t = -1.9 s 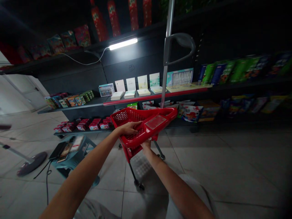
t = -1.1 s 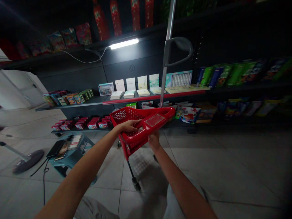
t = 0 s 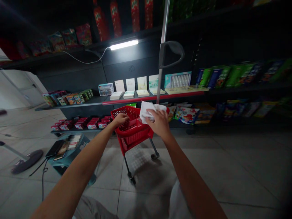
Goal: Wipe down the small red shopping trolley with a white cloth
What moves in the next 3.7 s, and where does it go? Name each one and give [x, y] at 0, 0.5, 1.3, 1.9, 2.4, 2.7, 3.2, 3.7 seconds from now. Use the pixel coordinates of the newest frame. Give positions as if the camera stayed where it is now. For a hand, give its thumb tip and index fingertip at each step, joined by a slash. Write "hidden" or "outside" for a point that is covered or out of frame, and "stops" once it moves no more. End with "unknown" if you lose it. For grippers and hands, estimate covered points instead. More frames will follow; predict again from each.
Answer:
small red shopping trolley: [136, 127] [133, 126] [124, 128] [126, 127] [124, 127] [123, 126] [126, 124] [137, 126]
white cloth: [151, 111] [150, 110] [140, 114] [144, 120] [137, 124] [130, 127] [120, 130] [116, 132]
left hand: [128, 118]/[129, 121] [131, 113]/[130, 116] [134, 117]/[130, 121] [124, 121]/[126, 120] [116, 119]/[118, 122] [110, 117]/[112, 121] [111, 120]/[113, 121] [113, 121]/[114, 122]
right hand: [147, 117]/[147, 111] [148, 111]/[148, 111] [139, 117]/[137, 115] [145, 123]/[143, 120] [138, 130]/[136, 124] [132, 135]/[128, 127] [120, 139]/[116, 131] [117, 140]/[114, 132]

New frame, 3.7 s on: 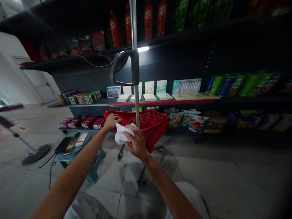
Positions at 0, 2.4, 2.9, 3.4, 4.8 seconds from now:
small red shopping trolley: [144, 129] [145, 130] [140, 132] [137, 131] [137, 132]
white cloth: [125, 133] [121, 121] [154, 127] [151, 128] [148, 130]
left hand: [121, 122]/[121, 124] [118, 117]/[119, 114] [112, 117]/[114, 115] [104, 114]/[104, 114] [124, 127]/[122, 129]
right hand: [125, 141]/[122, 133] [122, 125]/[122, 119] [158, 133]/[155, 127] [153, 132]/[150, 128] [150, 135]/[148, 131]

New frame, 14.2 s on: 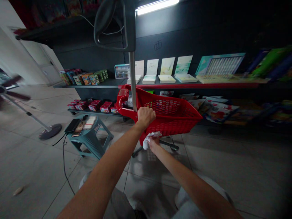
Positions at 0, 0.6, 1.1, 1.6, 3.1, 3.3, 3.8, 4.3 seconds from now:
small red shopping trolley: [160, 116] [160, 116] [159, 117] [159, 117] [151, 116] [148, 116] [144, 117] [144, 119]
white cloth: [151, 139] [177, 129] [163, 136] [150, 143] hidden [183, 120] [179, 118] [184, 118]
left hand: [153, 111]/[149, 114] [153, 111]/[149, 113] [154, 111]/[149, 114] [153, 111]/[149, 113] [141, 109]/[135, 111] [136, 108]/[130, 111] [129, 110]/[125, 113] [127, 111]/[122, 113]
right hand: [149, 136]/[151, 133] [175, 126]/[180, 127] unknown

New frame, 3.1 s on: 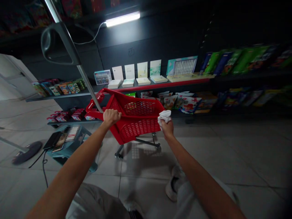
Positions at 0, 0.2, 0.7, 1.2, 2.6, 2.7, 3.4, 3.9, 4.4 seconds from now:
small red shopping trolley: [130, 118] [127, 118] [124, 119] [124, 121] [122, 117] [121, 118] [124, 117] [123, 118] [121, 119]
white cloth: hidden [157, 117] [154, 116] [158, 115] [148, 118] [146, 120] [134, 133] [150, 120] [151, 136]
left hand: [120, 112]/[115, 116] [115, 113]/[110, 116] [109, 115]/[105, 118] [106, 117]/[103, 119] [124, 124]/[121, 128] [124, 124]/[121, 128] [127, 125]/[124, 128] [128, 126]/[125, 128] [125, 126]/[123, 129]

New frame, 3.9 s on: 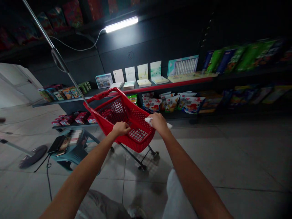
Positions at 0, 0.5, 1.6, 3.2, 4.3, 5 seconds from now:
white cloth: [152, 122] [154, 139] hidden [157, 124] [136, 139] [136, 128]
left hand: [130, 128]/[127, 131] [127, 129]/[125, 132] [132, 128]/[129, 132] [135, 127]/[133, 130] unknown
right hand: [151, 121]/[149, 120] [155, 135]/[156, 131] unknown

